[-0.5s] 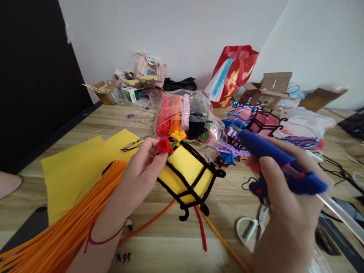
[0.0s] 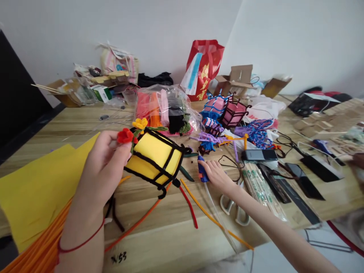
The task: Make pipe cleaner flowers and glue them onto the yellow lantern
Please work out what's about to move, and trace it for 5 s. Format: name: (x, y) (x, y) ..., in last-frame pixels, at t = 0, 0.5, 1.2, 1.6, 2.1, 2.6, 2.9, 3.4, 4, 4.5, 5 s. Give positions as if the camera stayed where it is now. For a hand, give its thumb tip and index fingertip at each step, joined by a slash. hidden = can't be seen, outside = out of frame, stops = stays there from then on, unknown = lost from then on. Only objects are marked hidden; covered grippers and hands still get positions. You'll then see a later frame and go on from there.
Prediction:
yellow lantern with black frame and flowers: (155, 158) (158, 162) (165, 154) (168, 151) (163, 144) (152, 146) (153, 145) (151, 144) (150, 145) (161, 151) (169, 150)
blue hot glue gun: (203, 170) (206, 177) hidden hidden hidden hidden hidden hidden hidden hidden hidden
left hand: (132, 143)/(128, 142) (132, 144)/(130, 147) (137, 153)/(139, 146) (147, 164)/(149, 141) (149, 165)/(152, 141) (140, 172)/(151, 153) (139, 174)/(149, 156) (139, 201)/(151, 177) (140, 190)/(154, 174) (142, 160)/(140, 160) (147, 154)/(140, 157)
right hand: (209, 174)/(199, 162) (207, 162)/(199, 148) (174, 151)/(179, 146) (177, 150)/(184, 150) (178, 151)/(183, 152) (179, 156)/(182, 159) (177, 158)/(181, 158) (177, 161)/(182, 165) (176, 160)/(179, 160) (173, 154)/(177, 154) (175, 150)/(179, 152)

